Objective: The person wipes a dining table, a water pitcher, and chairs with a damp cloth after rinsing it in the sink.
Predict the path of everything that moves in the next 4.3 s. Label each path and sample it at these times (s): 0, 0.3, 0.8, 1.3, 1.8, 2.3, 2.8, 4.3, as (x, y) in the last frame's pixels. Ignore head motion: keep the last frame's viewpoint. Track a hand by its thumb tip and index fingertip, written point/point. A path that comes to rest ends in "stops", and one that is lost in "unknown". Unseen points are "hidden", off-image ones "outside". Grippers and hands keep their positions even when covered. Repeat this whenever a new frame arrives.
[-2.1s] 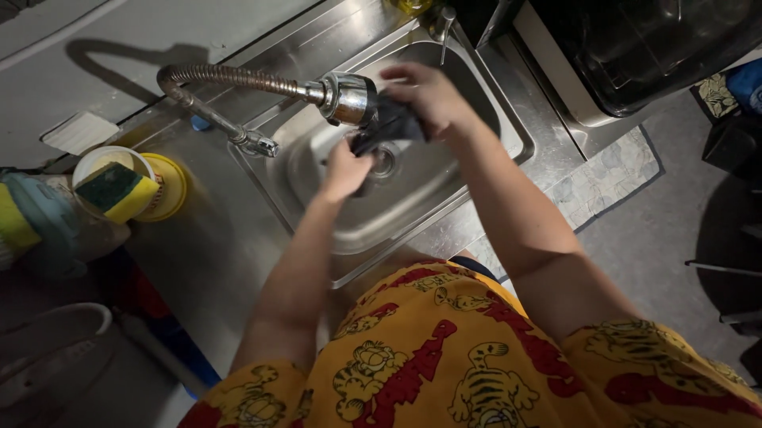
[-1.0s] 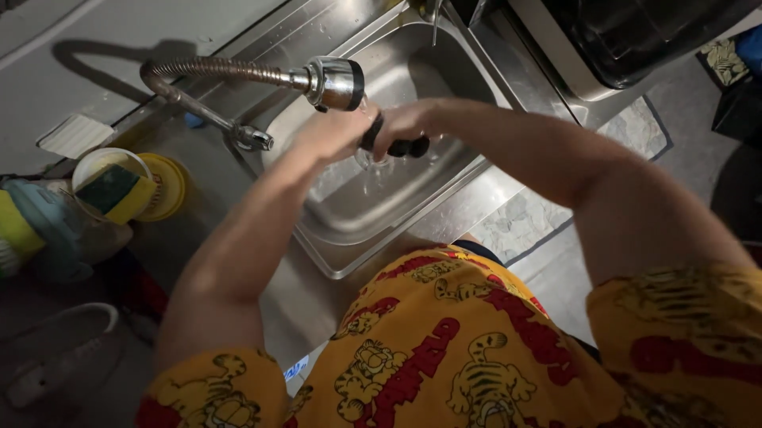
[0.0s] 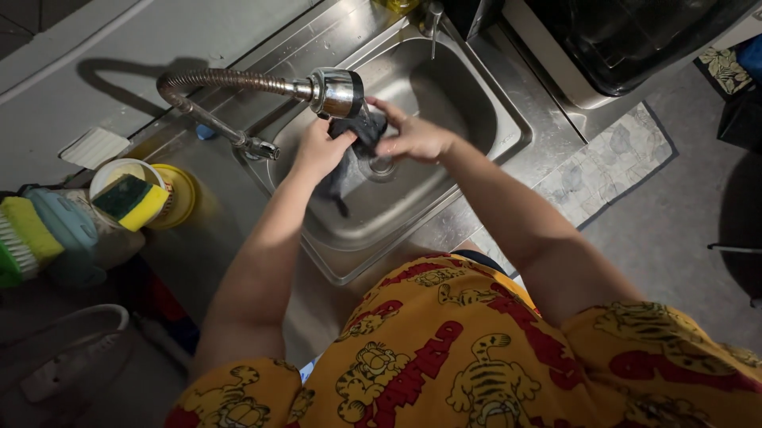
dark gray cloth: (355, 140) (367, 142) (374, 125) (367, 126) (381, 131) (375, 133) (395, 146) (367, 138)
left hand: (355, 134)/(346, 122) (352, 138)/(350, 126) (368, 143)/(364, 122) (372, 134)/(364, 115) (372, 140)/(364, 120) (357, 100)/(357, 97) (374, 126)/(381, 120) (359, 136)/(347, 122)
right hand: (380, 132)/(368, 103) (375, 131)/(368, 124) (383, 130)/(376, 102) (355, 103)/(367, 99) (407, 92)/(417, 93) (375, 132)/(367, 108) (382, 150)/(377, 159) (381, 125)/(374, 112)

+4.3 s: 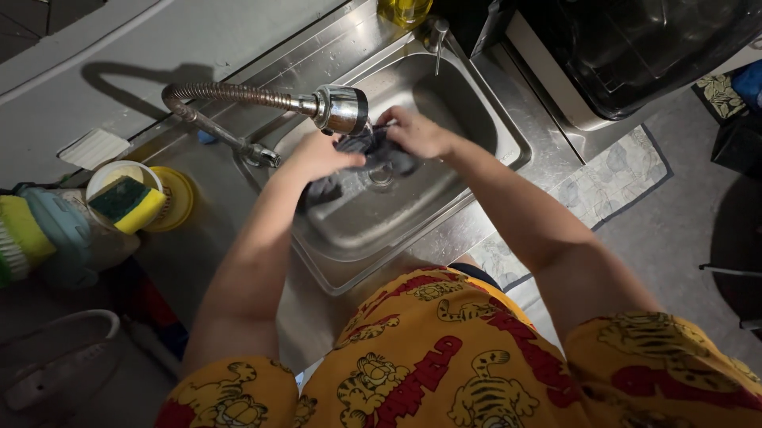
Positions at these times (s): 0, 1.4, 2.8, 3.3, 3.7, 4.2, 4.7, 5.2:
dark gray cloth: (369, 152) (376, 146) (363, 141) (360, 160) (381, 158) (382, 138) (382, 148) (367, 150)
left hand: (362, 151)/(350, 136) (359, 111)/(362, 113) (363, 143)/(354, 136) (363, 139)/(347, 135) (394, 178)/(378, 136) (360, 132)/(357, 117) (386, 124)/(381, 125) (340, 119)/(342, 118)
right hand: (384, 140)/(377, 126) (378, 138)/(360, 138) (367, 153)/(359, 121) (371, 163)/(373, 127) (361, 143)/(374, 146) (401, 124)/(389, 121) (409, 113)/(374, 102) (363, 158)/(353, 153)

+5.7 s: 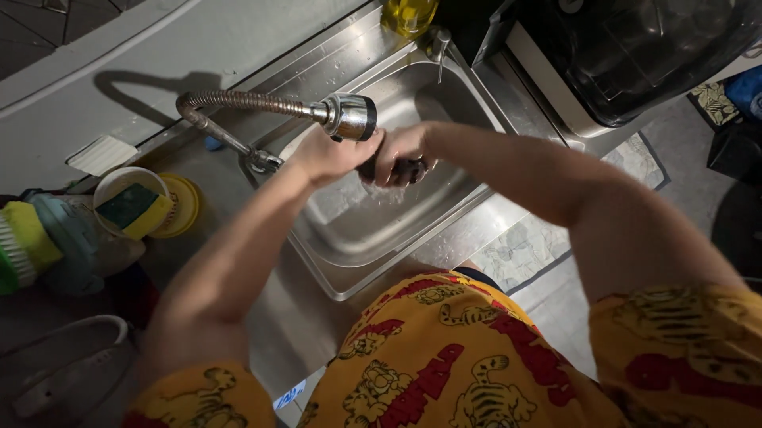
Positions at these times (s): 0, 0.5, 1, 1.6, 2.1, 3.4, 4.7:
dark gray cloth: (383, 166) (365, 142) (373, 154) (372, 171) (392, 127) (382, 168) (365, 149)
left hand: (373, 139)/(379, 132) (383, 171)/(374, 171) (358, 139)/(345, 122) (376, 195)/(356, 154) (366, 158)/(356, 145) (360, 138)/(376, 124) (360, 167)/(349, 146)
right hand: (380, 182)/(377, 180) (381, 137)/(387, 130) (370, 175)/(358, 130) (374, 152)/(378, 159) (407, 111)/(397, 115) (384, 181)/(381, 183) (394, 146)/(382, 116)

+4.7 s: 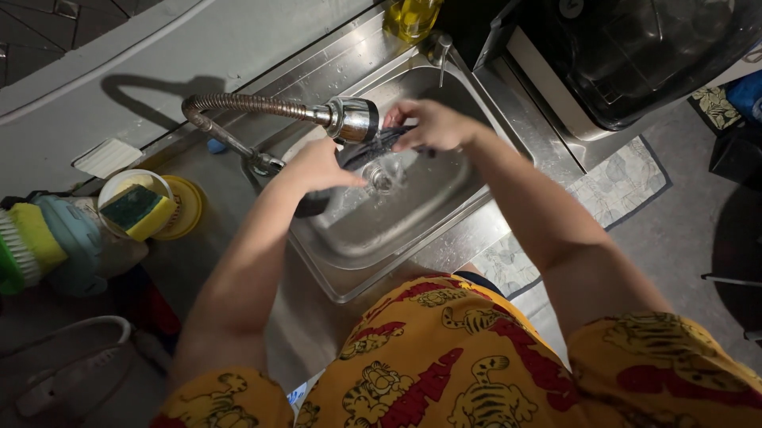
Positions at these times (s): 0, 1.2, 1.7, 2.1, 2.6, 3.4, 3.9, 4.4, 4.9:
dark gray cloth: (367, 152) (389, 143) (388, 159) (382, 142) (391, 166) (378, 153) (376, 157) (410, 175) (478, 169)
left hand: (362, 170)/(351, 150) (324, 173)/(312, 142) (373, 156)/(372, 155) (377, 166)/(374, 144) (378, 146)/(374, 149) (396, 172)/(388, 173) (374, 172)/(367, 159) (396, 183)/(394, 143) (465, 184)/(451, 155)
right hand: (396, 150)/(384, 120) (385, 154)/(380, 156) (393, 180)/(393, 182) (386, 157)/(382, 139) (383, 177)/(390, 181) (383, 144)/(386, 133) (387, 164)/(382, 141) (433, 149)/(426, 146) (506, 160)/(494, 149)

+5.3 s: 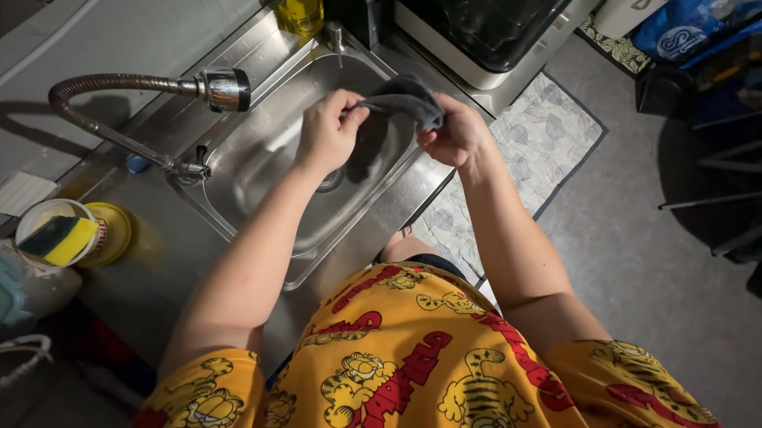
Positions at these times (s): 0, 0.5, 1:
dark gray cloth: (402, 105) (434, 126) (396, 158)
left hand: (367, 112)/(363, 105) (416, 153)/(402, 125) (405, 118)/(399, 126)
right hand: (432, 96)/(423, 104) (458, 90)/(438, 94) (435, 141)/(434, 123)

